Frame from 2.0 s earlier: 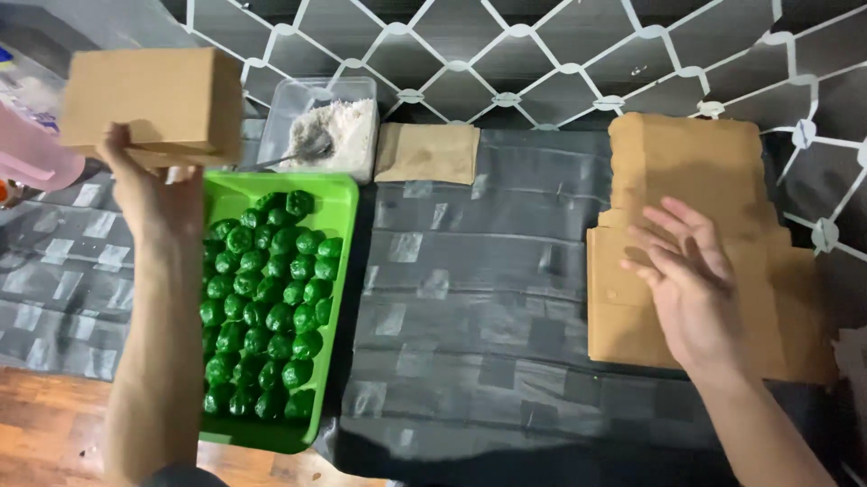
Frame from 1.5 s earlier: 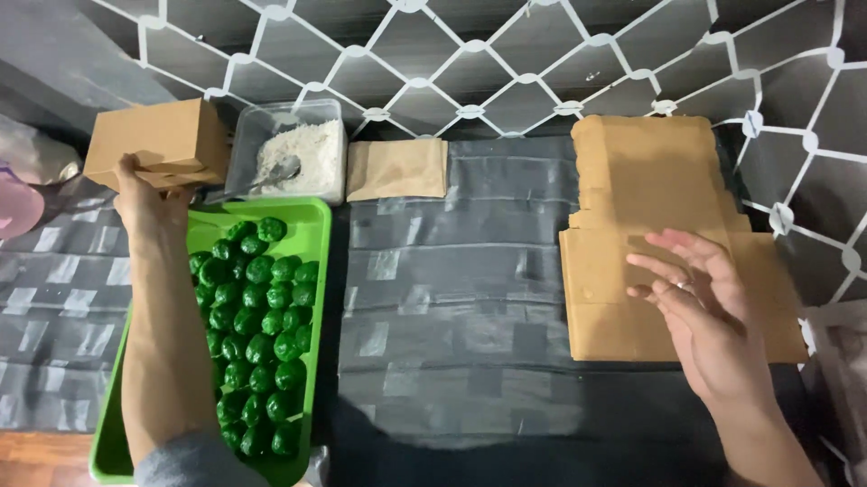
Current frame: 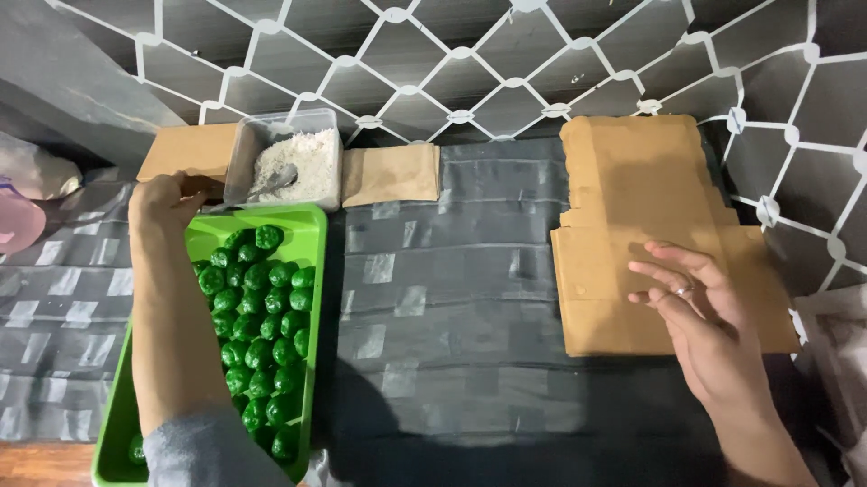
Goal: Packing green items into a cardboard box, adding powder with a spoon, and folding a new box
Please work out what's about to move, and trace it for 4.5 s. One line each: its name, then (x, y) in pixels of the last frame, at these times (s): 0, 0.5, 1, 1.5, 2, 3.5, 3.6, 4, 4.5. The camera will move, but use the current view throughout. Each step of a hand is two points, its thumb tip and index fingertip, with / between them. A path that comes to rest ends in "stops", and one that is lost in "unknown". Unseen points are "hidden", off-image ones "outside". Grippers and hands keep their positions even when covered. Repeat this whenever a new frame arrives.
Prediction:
flat die-cut cardboard box blank: (653, 235) (653, 235) (653, 235) (653, 235) (654, 231) hidden hidden hidden (630, 161)
left hand: (196, 183)/(191, 181) (104, 105)/(114, 129) (473, 245)/(471, 214) (473, 245)/(462, 213) (472, 248)/(461, 213) (472, 247)/(462, 208) (482, 248)/(470, 208) (613, 316)/(629, 263) (501, 126)/(512, 108)
right hand: (659, 297)/(659, 259) (615, 271)/(608, 255) (556, 254)/(566, 226) (568, 245)/(568, 214) (570, 244)/(582, 219) unknown

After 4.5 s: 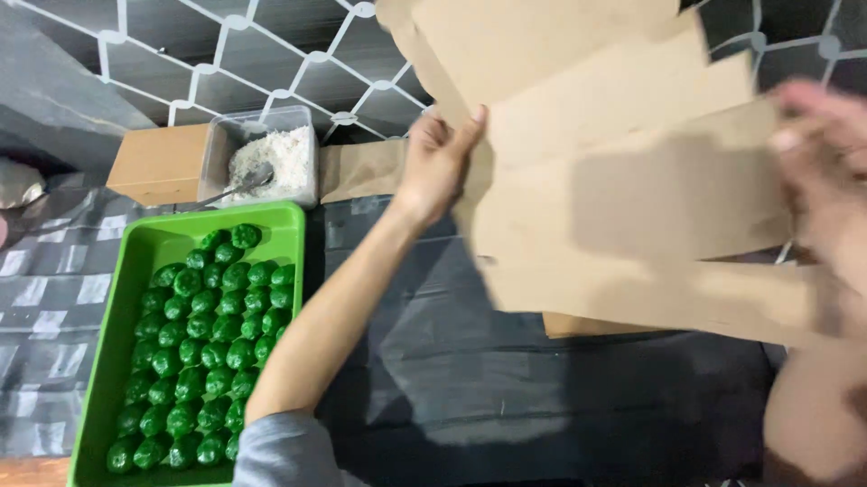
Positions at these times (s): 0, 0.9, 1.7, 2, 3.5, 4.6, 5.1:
flat die-cut cardboard box blank: (603, 142) (444, 173) (432, 174) stops
left hand: (480, 113)/(490, 95) (386, 124)/(381, 118) (469, 166)/(458, 162) stops
right hand: (776, 141)/(785, 95) (527, 184)/(525, 175) (511, 167)/(509, 155) (508, 263)/(509, 230) (494, 287)/(480, 256) (475, 266)/(480, 250) (476, 267)/(478, 249)

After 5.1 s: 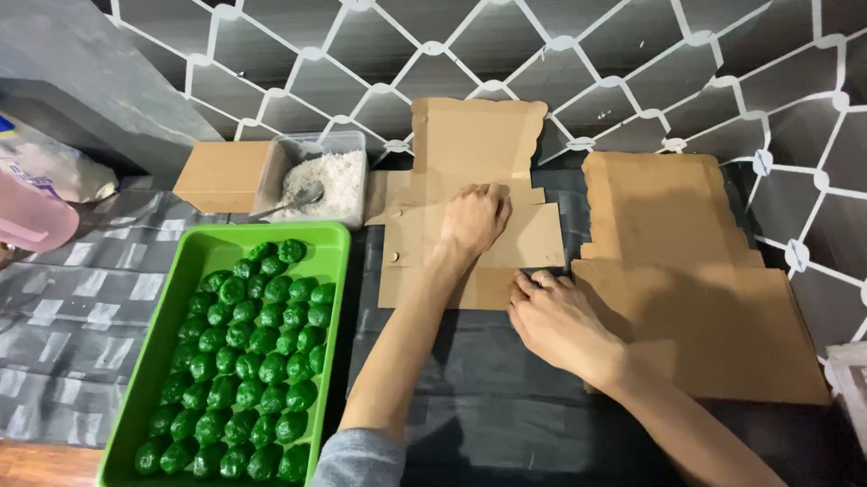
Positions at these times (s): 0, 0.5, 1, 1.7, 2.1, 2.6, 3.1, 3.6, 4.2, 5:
flat die-cut cardboard box blank: (471, 206) (471, 209) (473, 209) (473, 209) (471, 208) (480, 195) (474, 188) (489, 209) stops
left hand: (509, 203)/(496, 200) (507, 204)/(501, 201) (505, 253)/(498, 229) (469, 153)/(471, 126) (420, 123)/(409, 144) (415, 111)/(407, 131) (404, 102)/(407, 111) (521, 190)/(520, 178) (516, 250)/(516, 224) (511, 280)/(513, 245)
right hand: (511, 310)/(514, 290) (509, 316)/(515, 299) (508, 304)/(516, 294) (511, 309)/(515, 288) (530, 283)/(526, 264) (564, 250)/(556, 240) (568, 238)/(560, 218) (582, 236)/(574, 225) (535, 328)/(530, 322) (523, 336)/(531, 307)

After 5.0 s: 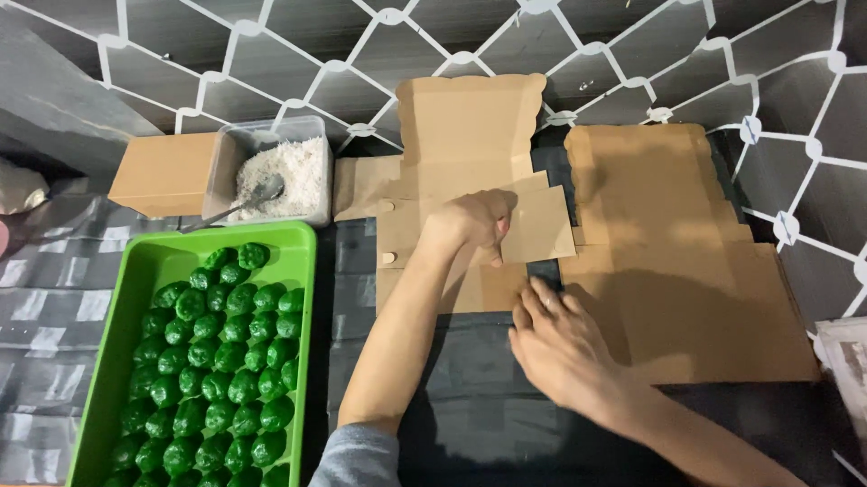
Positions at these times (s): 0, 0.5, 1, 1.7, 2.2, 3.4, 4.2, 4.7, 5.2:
left hand: (496, 269)/(497, 232) (496, 269)/(498, 232) (494, 271)/(497, 231) (501, 265)/(532, 168) (499, 272)/(516, 180) stops
right hand: (512, 333)/(519, 301) (502, 344)/(522, 310) (501, 340)/(524, 307) (506, 310)/(526, 307) (498, 327)/(520, 289) (492, 349)/(520, 292) (494, 334)/(519, 282) (492, 340)/(522, 280) (489, 351)/(523, 293)

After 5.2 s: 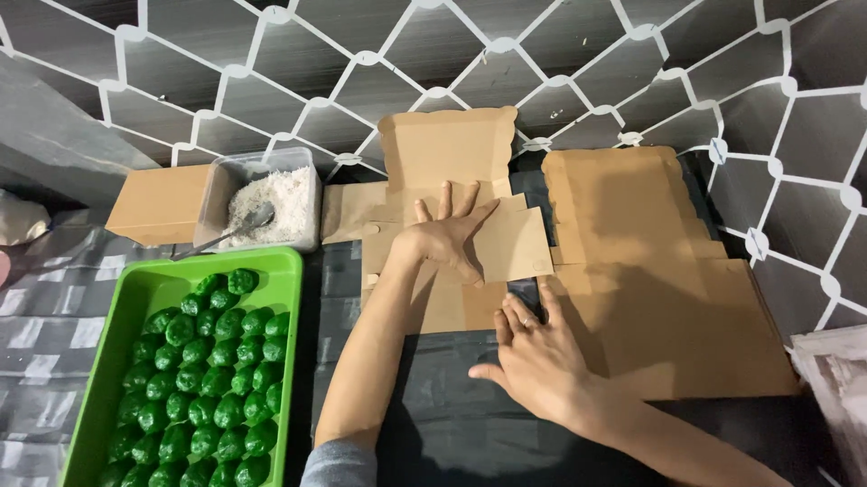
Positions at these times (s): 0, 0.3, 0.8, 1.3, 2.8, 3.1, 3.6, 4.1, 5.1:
right hand: (469, 370)/(503, 311) (469, 373)/(500, 310) (468, 366)/(499, 305) (469, 357)/(497, 298) (470, 361)/(497, 299) (470, 350)/(499, 299) (465, 367)/(501, 312) (478, 343)/(507, 297) (478, 361)/(517, 324)

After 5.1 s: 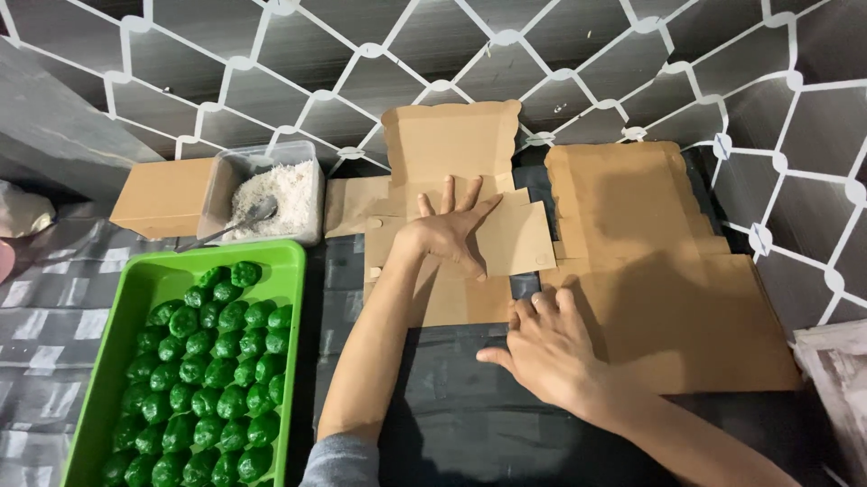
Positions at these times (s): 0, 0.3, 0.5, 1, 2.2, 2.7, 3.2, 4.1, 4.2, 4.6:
right hand: (480, 352)/(519, 316) (479, 348)/(514, 301) (480, 323)/(510, 280) (485, 334)/(515, 291) (477, 338)/(509, 295) (485, 327)/(509, 287) (487, 336)/(510, 299) stops

